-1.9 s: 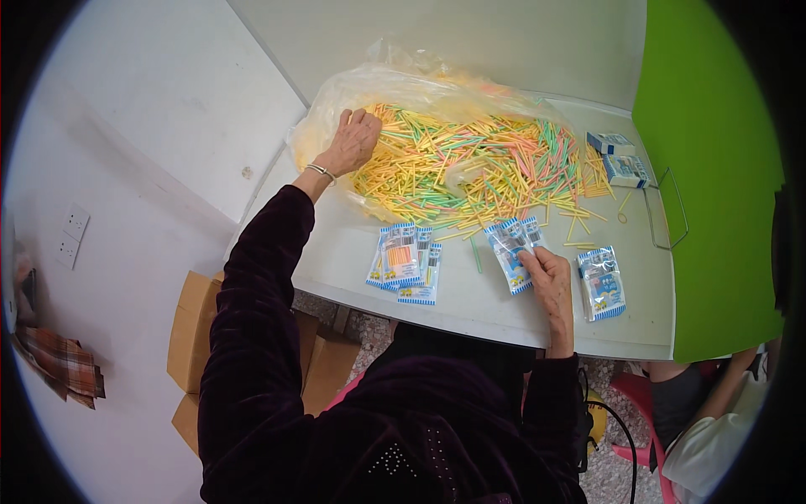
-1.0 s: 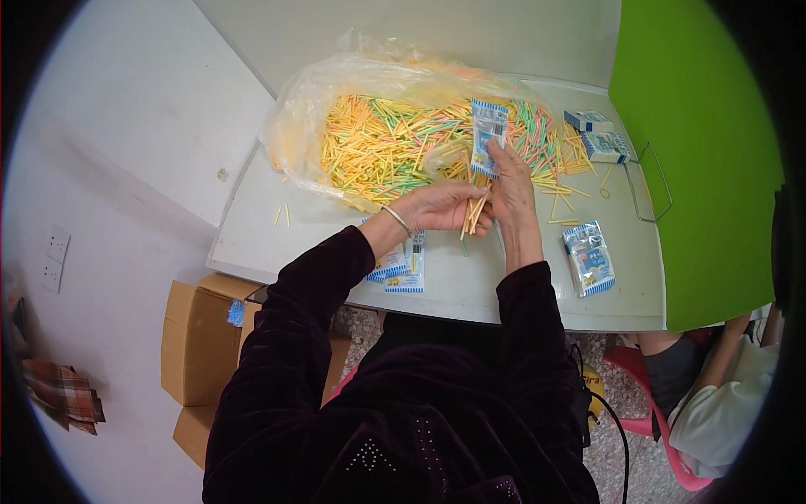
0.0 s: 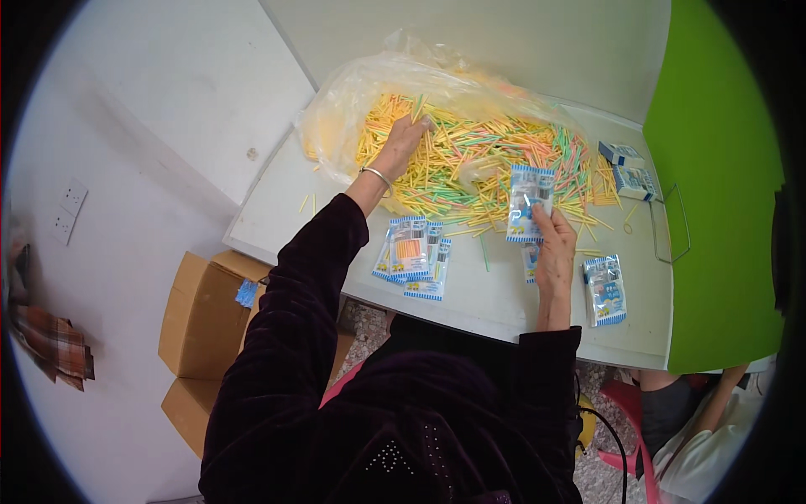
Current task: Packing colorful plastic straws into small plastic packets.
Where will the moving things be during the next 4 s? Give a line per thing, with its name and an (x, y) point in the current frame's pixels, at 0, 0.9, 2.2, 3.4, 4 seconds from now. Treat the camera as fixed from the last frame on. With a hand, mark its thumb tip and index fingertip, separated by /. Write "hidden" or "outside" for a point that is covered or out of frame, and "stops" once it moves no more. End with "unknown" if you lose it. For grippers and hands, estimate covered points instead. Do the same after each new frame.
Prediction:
blue and clear plastic packet: (529, 204) (502, 219) (496, 236) (476, 177) (474, 160)
bunch of yellow-orange straws: (417, 113) (409, 118) (471, 160) (464, 159) (474, 167)
left hand: (428, 118)/(435, 130) (420, 114)/(429, 126) (475, 142)/(498, 163) (476, 166)/(480, 162) (466, 154)/(470, 127)
right hand: (538, 207)/(531, 201) (508, 222)/(501, 223) (503, 236)/(493, 243) (490, 181)/(481, 175) (490, 166)/(481, 156)

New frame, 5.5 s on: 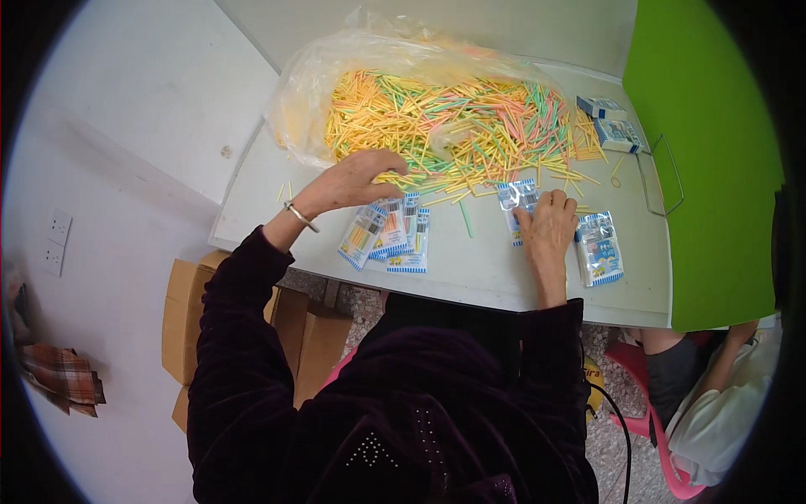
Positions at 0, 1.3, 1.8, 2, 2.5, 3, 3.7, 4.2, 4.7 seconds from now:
blue and clear plastic packet: (519, 210) (509, 198) (570, 178) (573, 178) (576, 178) (581, 179) (583, 180) (578, 179) (542, 124)
bunch of pink and yellow straws: hidden hidden hidden hidden hidden hidden (496, 118) (512, 104) (500, 134)
left hand: (401, 195)/(403, 174) (513, 179)/(503, 173) (496, 151)/(525, 123) (487, 159)/(527, 135) (507, 145)/(521, 132) (515, 140)/(518, 130) (522, 174)/(508, 149) (508, 122)/(505, 122) (499, 106)/(508, 113)
right hand: (523, 211)/(542, 203) (518, 199)/(522, 209) (574, 189)/(571, 211) (578, 190)/(574, 214) (579, 190)/(576, 215) (582, 189)/(578, 216) (582, 190)/(577, 216) (579, 187)/(571, 211) (532, 134)/(522, 124)

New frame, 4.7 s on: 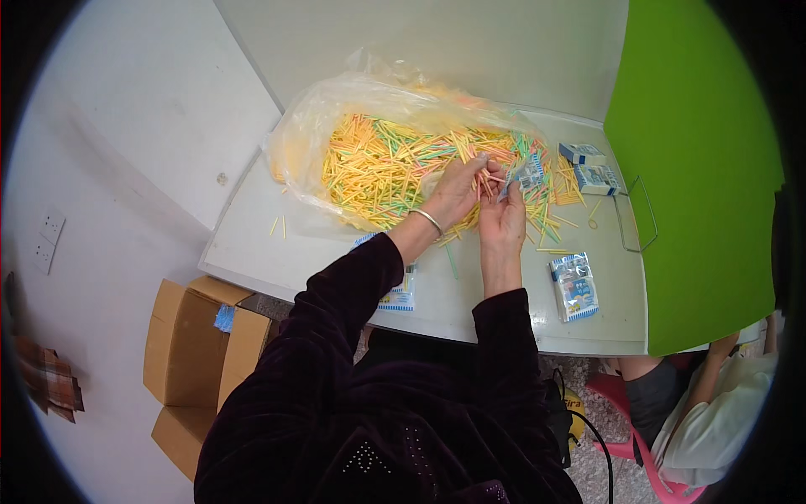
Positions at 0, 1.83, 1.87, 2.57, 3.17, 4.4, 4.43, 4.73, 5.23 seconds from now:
blue and clear plastic packet: (524, 175) (507, 178) (507, 178) (505, 179) (488, 224) (492, 245) (492, 245) (491, 238) (491, 224)
bunch of pink and yellow straws: (485, 181) (470, 170) (469, 171) (450, 157) (458, 151) (477, 193) (477, 193) (481, 197) (492, 229)
left hand: (485, 154)/(493, 161) (484, 172)/(485, 162) (484, 173)/(485, 163) (455, 144)/(465, 150) (454, 123)/(476, 141) (492, 183)/(511, 197) (495, 186)/(512, 199) (496, 195)/(504, 186) (490, 234)/(496, 178)
right hand: (515, 181)/(506, 171) (501, 181)/(492, 168) (502, 182)/(492, 168) (508, 186)/(506, 176) (497, 226)/(488, 231) (501, 241)/(492, 245) (501, 242)/(491, 245) (501, 234)/(491, 233) (504, 230)/(493, 225)

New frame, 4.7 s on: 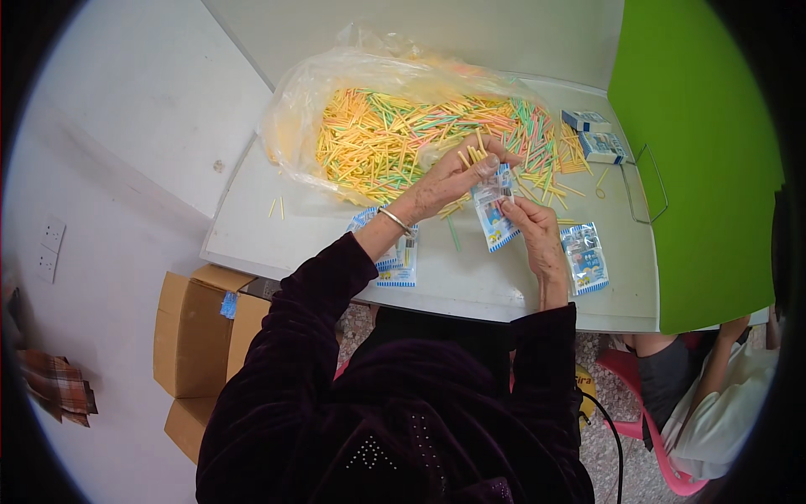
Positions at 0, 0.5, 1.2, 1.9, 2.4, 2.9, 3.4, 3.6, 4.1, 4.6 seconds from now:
blue and clear plastic packet: (495, 208) (495, 194) (495, 194) (581, 183) (589, 193) (552, 203) (525, 216) stops
bunch of pink and yellow straws: (482, 165) (495, 199) (493, 202) (576, 188) (583, 199) (546, 210) (523, 222) (519, 225) stops
single yellow straw: hidden hidden hidden hidden hidden (531, 119) (531, 152) (530, 164) (530, 188) hidden
left hand: (498, 161)/(507, 153) (494, 203)/(498, 146) (504, 185)/(510, 158) (526, 159)/(527, 155) (539, 178)/(541, 171) (536, 133)/(537, 109) (534, 167)/(534, 152) (529, 168)/(530, 154) (527, 185)/(530, 171) (532, 211)/(539, 182)
right hand: (505, 204)/(495, 203) (509, 199)/(497, 195) (497, 209)/(488, 204) (566, 200)/(558, 194) (584, 207)/(574, 203) (550, 215)/(538, 215) (525, 228)/(514, 229) stops

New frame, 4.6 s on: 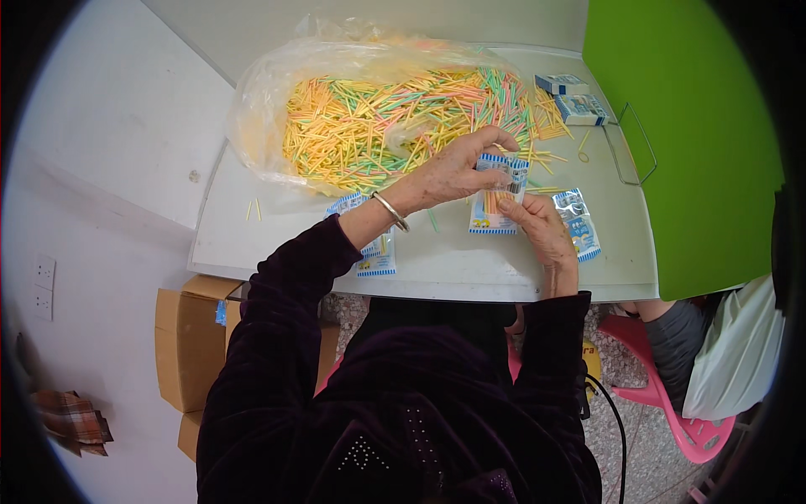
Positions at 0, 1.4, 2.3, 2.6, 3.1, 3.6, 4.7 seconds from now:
blue and clear plastic packet: (497, 194) (340, 211) stops
blue and clear plastic packet: hidden (562, 225) (535, 201) (537, 195) (508, 217) (521, 218) (496, 225)
blue and clear plastic packet: hidden hidden (531, 206) (504, 215) (475, 238) stops
left hand: (509, 182)/(514, 151) (482, 186)/(483, 165) (527, 182)/(524, 180) (490, 199)/(490, 190) (513, 198)/(505, 194) (535, 163)/(516, 154) (487, 116)/(481, 110)
right hand: (503, 204)/(492, 205) (587, 209)/(590, 216) (548, 197)/(549, 204) (554, 198)/(552, 198) (521, 212)/(522, 208) (532, 216)/(534, 224) (507, 224)/(515, 234)

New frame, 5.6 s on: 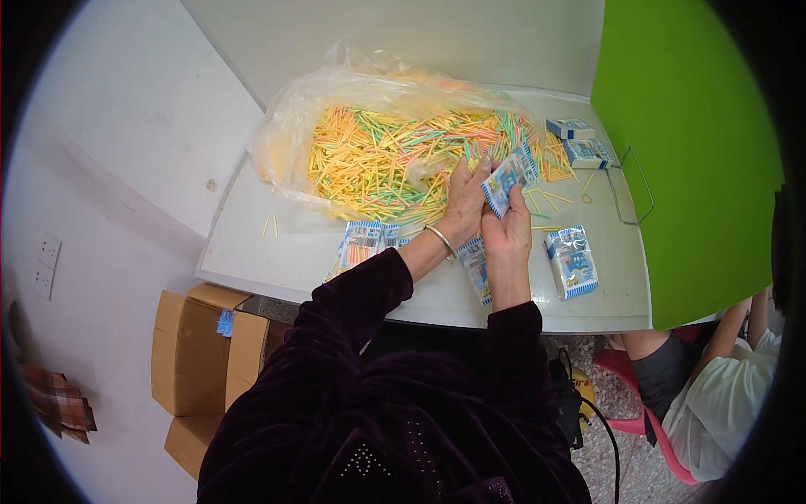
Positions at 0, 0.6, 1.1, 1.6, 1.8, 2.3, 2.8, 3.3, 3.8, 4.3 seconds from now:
blue and clear plastic packet: (510, 180) (517, 189) (509, 202) (499, 210) (496, 213) (488, 216) (490, 226) (489, 225) (486, 212) (488, 214)
bunch of green and yellow straws: (475, 155) (454, 137) (454, 134) (445, 133) (446, 134) (440, 132) (479, 157) (481, 178) (486, 220) (485, 223)
left hand: (490, 159)/(489, 163) (463, 144)/(458, 146) (461, 144)/(448, 143) (452, 141)/(444, 138) (455, 134)/(453, 135) (449, 119)/(459, 129) (487, 140)/(505, 167) (490, 172)/(501, 177) (489, 197)/(494, 176) (498, 203)/(504, 180)
right hand: (520, 184)/(506, 168) (526, 192)/(523, 183) (514, 204)/(511, 195) (505, 209)/(500, 203) (503, 211)/(497, 206) (499, 215)/(491, 215) (500, 224)/(489, 225) (501, 221)/(489, 220) (501, 218)/(488, 211) (490, 227)/(481, 223)

